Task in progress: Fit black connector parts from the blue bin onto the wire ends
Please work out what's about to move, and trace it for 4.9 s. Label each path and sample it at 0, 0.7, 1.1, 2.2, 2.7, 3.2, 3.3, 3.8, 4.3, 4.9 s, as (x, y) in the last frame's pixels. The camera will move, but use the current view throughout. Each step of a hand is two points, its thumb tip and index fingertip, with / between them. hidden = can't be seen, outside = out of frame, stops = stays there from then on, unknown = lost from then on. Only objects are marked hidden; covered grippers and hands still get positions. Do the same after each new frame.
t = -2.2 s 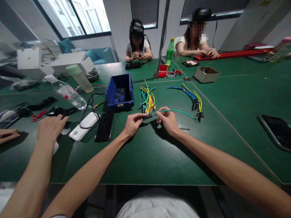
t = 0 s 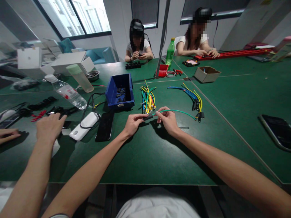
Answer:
green wire: (176, 110) (175, 110) (175, 109) (175, 103) (174, 104) (172, 93) (171, 92) (173, 91) (175, 91) (177, 80)
black connector sleeve: (148, 117) (149, 117) (149, 118) (150, 119) (150, 120) (149, 119) (150, 118) (150, 117) (155, 117) (164, 114)
left hand: (144, 120)/(149, 116) (145, 120)/(149, 116) (146, 120)/(149, 117) (148, 123)/(149, 120) (149, 123)/(149, 121) (116, 118)/(119, 117) (141, 120)/(142, 115) (146, 120)/(151, 118) (124, 87)/(127, 86) (131, 95)/(128, 95)
right hand: (156, 112)/(159, 113) (156, 112)/(158, 112) (155, 113)/(158, 113) (155, 112)/(159, 113) (154, 113)/(159, 114) (150, 115)/(151, 108) (151, 115)/(152, 107) (153, 114)/(153, 108) (158, 112)/(158, 105) (165, 109)/(164, 102)

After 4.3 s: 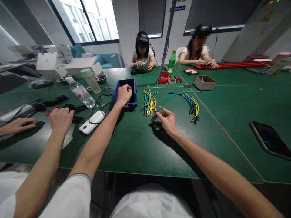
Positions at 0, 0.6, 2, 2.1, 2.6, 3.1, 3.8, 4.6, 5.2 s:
green wire: (173, 96) (176, 86) (183, 86) (184, 87) (189, 96) (187, 99) (185, 100) hidden hidden
black connector sleeve: (155, 117) (163, 116) hidden hidden hidden hidden hidden hidden hidden
left hand: (130, 90)/(132, 90) (135, 98)/(132, 97) (131, 95)/(132, 93) (131, 95)/(132, 93) (130, 95)/(132, 94) (126, 98)/(124, 97) (126, 96)/(124, 95) (129, 95)/(131, 91) (128, 95)/(130, 91)
right hand: (157, 113)/(158, 107) (164, 111)/(164, 105) (190, 108)/(191, 107) (192, 108)/(193, 107) (196, 110)/(198, 109) (194, 111)/(197, 111) (192, 110)/(196, 109) (179, 107)/(179, 107) (160, 103)/(160, 104)

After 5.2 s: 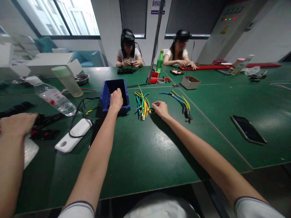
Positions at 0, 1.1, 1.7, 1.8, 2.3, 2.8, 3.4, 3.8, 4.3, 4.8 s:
yellow wire with ring terminal: (149, 103) (152, 100) (155, 98) (155, 99) (155, 100) (158, 106) (158, 108) (158, 110) (159, 113) (158, 114)
black connector sleeve: hidden hidden hidden hidden hidden (121, 106) (130, 113) (131, 117) (137, 126) (138, 125)
left hand: (118, 97)/(120, 93) (120, 96)/(120, 95) (121, 95)/(122, 95) (120, 95)/(122, 95) (121, 98)/(124, 96) (123, 106)/(124, 108) (132, 115)/(131, 116) (131, 119)/(132, 118) (138, 125)/(137, 124) (142, 127)/(142, 125)
right hand: (154, 104)/(153, 106) (152, 104)/(151, 105) (155, 102)/(154, 99) (155, 102)/(155, 99) (154, 107)/(155, 102) (156, 112)/(156, 113) (157, 114)/(158, 115) (157, 116)/(156, 116) (158, 118)/(159, 120) (157, 118)/(158, 122)

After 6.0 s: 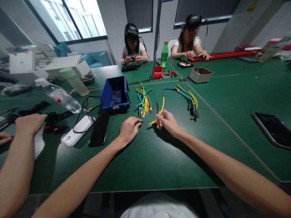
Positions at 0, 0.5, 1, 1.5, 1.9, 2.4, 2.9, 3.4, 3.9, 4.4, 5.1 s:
black connector sleeve: (140, 122) (139, 120) (139, 122) (142, 124) (142, 125) (142, 125) stops
left hand: (140, 123)/(142, 123) (141, 123)/(143, 121) (141, 123)/(142, 123) (143, 125)/(144, 125) (144, 126)/(145, 125) (145, 126)/(146, 125) (146, 126)/(147, 125) stops

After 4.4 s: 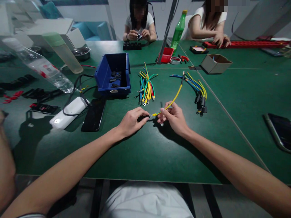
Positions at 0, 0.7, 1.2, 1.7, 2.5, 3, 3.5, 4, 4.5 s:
right hand: (161, 108)/(165, 108) (161, 109)/(165, 108) (161, 109)/(164, 108) (159, 110)/(163, 108) (157, 112)/(162, 110) (157, 113)/(162, 110) (156, 114)/(159, 112) (157, 111)/(161, 109) (159, 110)/(163, 108)

